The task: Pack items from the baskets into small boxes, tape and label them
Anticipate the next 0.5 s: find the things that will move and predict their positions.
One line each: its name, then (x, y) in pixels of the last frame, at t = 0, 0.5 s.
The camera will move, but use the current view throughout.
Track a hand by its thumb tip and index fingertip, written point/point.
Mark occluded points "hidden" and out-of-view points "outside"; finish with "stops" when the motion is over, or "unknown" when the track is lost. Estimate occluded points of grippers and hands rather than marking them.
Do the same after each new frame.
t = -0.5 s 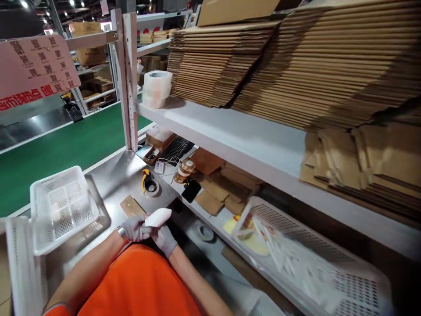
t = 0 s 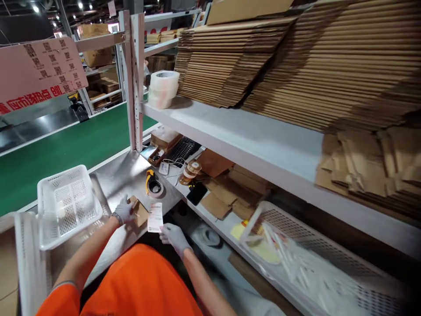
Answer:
white shipping label: (155, 218) (142, 221)
right hand: (157, 221)/(162, 227) (146, 230)/(150, 232)

